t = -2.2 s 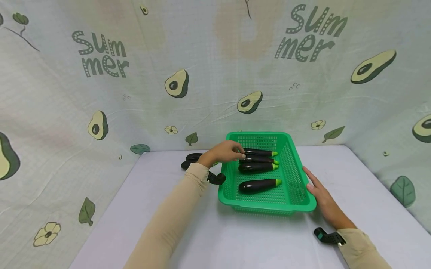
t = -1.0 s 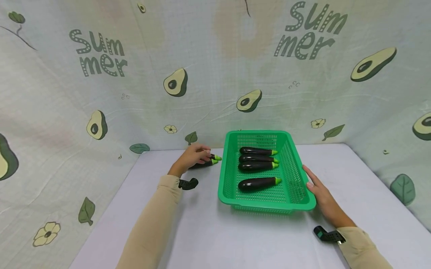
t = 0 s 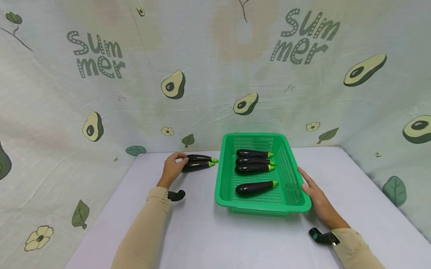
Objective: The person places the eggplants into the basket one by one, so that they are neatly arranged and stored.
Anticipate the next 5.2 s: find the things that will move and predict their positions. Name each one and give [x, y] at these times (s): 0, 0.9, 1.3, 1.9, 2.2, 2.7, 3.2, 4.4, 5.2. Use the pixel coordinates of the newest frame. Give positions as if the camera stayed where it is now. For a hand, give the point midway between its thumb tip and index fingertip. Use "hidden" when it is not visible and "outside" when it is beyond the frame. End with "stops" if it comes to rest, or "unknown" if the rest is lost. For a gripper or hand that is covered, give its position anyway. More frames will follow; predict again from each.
dark purple eggplant with green stem: [196, 166] [195, 165] [195, 165] [195, 165] [193, 163] [198, 162] [199, 157] [209, 148] [227, 141]
left hand: [186, 157] [186, 163] [187, 166] [188, 168] [188, 167] [192, 168] [193, 164] [204, 155] [220, 148]

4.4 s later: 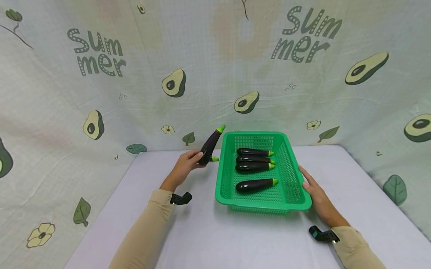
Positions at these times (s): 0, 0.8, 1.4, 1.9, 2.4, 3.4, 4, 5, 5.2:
dark purple eggplant with green stem: [210, 146] [228, 140] [244, 146] [247, 148] [249, 150] [257, 159] [258, 162] [256, 175] [256, 175]
left hand: [204, 154] [221, 147] [236, 150] [239, 151] [242, 152] [250, 160] [251, 162] [251, 159] [249, 153]

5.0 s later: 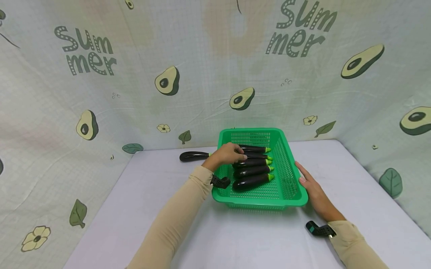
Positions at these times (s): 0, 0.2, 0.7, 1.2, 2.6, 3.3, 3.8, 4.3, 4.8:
left hand: [247, 156] [245, 151] [223, 143] [206, 147] [190, 150] [188, 153] stops

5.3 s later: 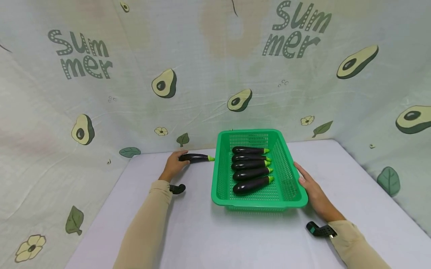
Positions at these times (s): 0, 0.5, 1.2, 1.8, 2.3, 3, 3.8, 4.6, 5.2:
dark purple eggplant with green stem: [195, 158] [193, 159] [191, 157] [190, 153] [191, 150] [196, 148] [199, 150] [205, 149] [213, 149]
left hand: [188, 157] [185, 160] [185, 161] [185, 158] [187, 155] [193, 153] [197, 156] [202, 156] [209, 154]

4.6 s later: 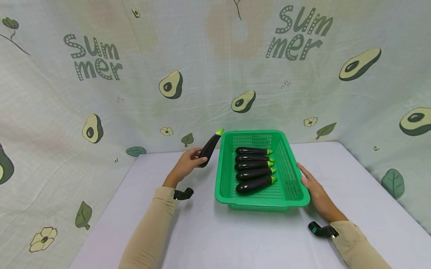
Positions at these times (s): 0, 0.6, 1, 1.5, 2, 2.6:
dark purple eggplant with green stem: [209, 149] [217, 148] [226, 148] [237, 151] [247, 157] [253, 166]
left hand: [206, 155] [213, 153] [222, 154] [232, 157] [240, 163] [246, 170]

